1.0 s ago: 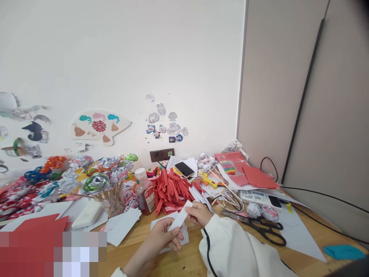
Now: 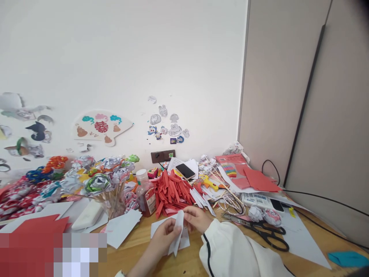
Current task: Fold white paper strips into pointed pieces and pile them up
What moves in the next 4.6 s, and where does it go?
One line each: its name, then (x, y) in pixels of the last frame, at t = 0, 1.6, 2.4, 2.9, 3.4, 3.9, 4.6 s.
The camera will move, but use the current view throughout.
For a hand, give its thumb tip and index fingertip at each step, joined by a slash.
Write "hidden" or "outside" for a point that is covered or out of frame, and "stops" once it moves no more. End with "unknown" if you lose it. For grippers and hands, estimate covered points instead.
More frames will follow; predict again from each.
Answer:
white paper strip: (179, 229) (176, 234) (175, 237) (176, 239) (175, 242) (174, 247) (181, 246)
right hand: (184, 215)/(181, 217) (181, 219)/(181, 223) (181, 219)/(181, 223) (182, 219)/(181, 224) (182, 223)/(184, 230) stops

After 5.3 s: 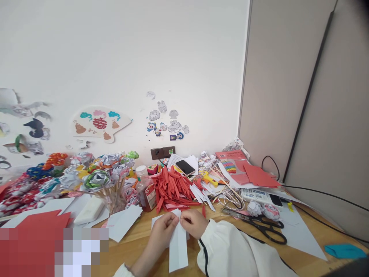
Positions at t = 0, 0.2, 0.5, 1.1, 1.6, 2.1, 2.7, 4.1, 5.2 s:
white paper strip: (178, 243) (180, 241) (180, 224) (183, 216) (177, 221) (177, 226) (178, 228) (183, 238) (185, 235)
left hand: (180, 217)/(178, 226) (180, 217)/(177, 223) (173, 211)/(170, 214) (181, 225)/(177, 228) (180, 215)/(181, 219) (181, 217)/(180, 224) (182, 218)/(181, 226) (183, 223)/(181, 230) (181, 219)/(178, 227)
right hand: (183, 220)/(185, 227) (181, 218)/(184, 224) (182, 219)/(183, 222) (188, 202)/(188, 206) (186, 205)/(180, 209) (180, 214)/(183, 215) (182, 210)/(186, 217) (184, 222)/(185, 226) (183, 217)/(184, 221)

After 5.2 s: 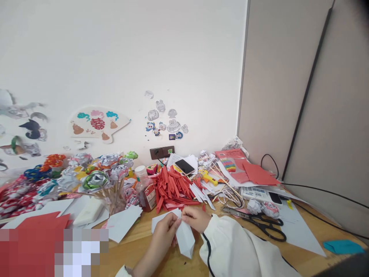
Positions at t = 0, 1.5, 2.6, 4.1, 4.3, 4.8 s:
white paper strip: (184, 235) (178, 213) (182, 222) (186, 239) (182, 224) (177, 213)
left hand: (181, 219)/(178, 227) (170, 210)/(173, 207) (179, 216)/(177, 220) (186, 231)/(181, 239) (182, 220)/(177, 225) (174, 210)/(171, 208)
right hand: (183, 217)/(184, 221) (186, 206)/(183, 205) (185, 216)/(184, 217) (181, 222)/(178, 217) (183, 209)/(181, 202) (182, 219)/(181, 216)

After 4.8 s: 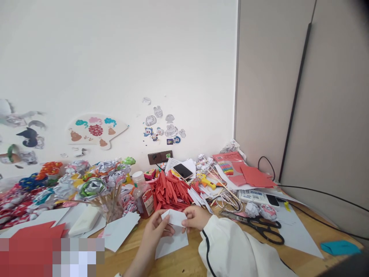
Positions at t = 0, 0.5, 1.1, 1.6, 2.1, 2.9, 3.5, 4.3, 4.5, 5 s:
white paper strip: (175, 219) (175, 217) (176, 220) (177, 221) (176, 221) (177, 224) (180, 224) (178, 223) (177, 224) (175, 226)
left hand: (172, 216)/(170, 214) (172, 217)/(169, 218) (170, 217)/(171, 218) (173, 219)/(171, 220) (173, 219)/(173, 221) (177, 222)/(175, 227) (174, 223)/(175, 224) (172, 223)/(172, 221) (170, 221)/(171, 221) (179, 226)/(178, 233)
right hand: (181, 225)/(180, 222) (184, 217)/(183, 213) (183, 215)/(181, 214) (184, 215)/(180, 216) (182, 219)/(181, 217) (182, 222)/(181, 222) (184, 221)/(179, 221) (180, 224)/(175, 221) (179, 229)/(175, 223) (182, 224)/(177, 225)

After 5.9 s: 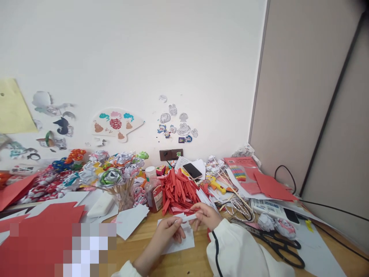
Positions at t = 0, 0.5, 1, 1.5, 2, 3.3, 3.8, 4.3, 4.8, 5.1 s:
white paper strip: (187, 219) (189, 219) (189, 216) (187, 212) (187, 211) hidden hidden hidden hidden hidden
white paper strip: (182, 242) (182, 242) (182, 242) (182, 242) (182, 242) (179, 226) (183, 225) (188, 223) stops
left hand: (183, 219)/(185, 229) (183, 219)/(185, 229) (183, 219)/(183, 228) (178, 215)/(178, 221) (177, 215)/(175, 220) (179, 216)/(179, 224) (187, 228)/(187, 227) (190, 230)/(189, 234) stops
right hand: (195, 214)/(192, 210) (195, 213)/(196, 219) (197, 212)/(198, 219) (198, 208)/(198, 216) (200, 208)/(200, 215) (191, 225)/(184, 210) (189, 219)/(190, 219) (192, 215)/(191, 208) (194, 213)/(192, 207) (194, 211)/(193, 206)

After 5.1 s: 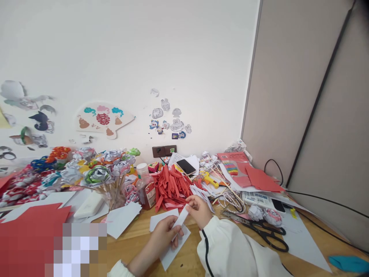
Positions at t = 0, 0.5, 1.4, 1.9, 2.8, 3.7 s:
white paper strip: (181, 219) (181, 214) (180, 215) (183, 215) (178, 209) (179, 208)
left hand: (183, 224)/(181, 230) (180, 220)/(177, 231) (182, 228)/(179, 231) (177, 218)/(181, 226) (179, 220)/(178, 217) (183, 221)/(181, 221)
right hand: (188, 207)/(186, 201) (181, 216)/(181, 209) (198, 192)/(195, 200) (188, 204)/(188, 208) (180, 225)/(178, 227) (182, 219)/(182, 219)

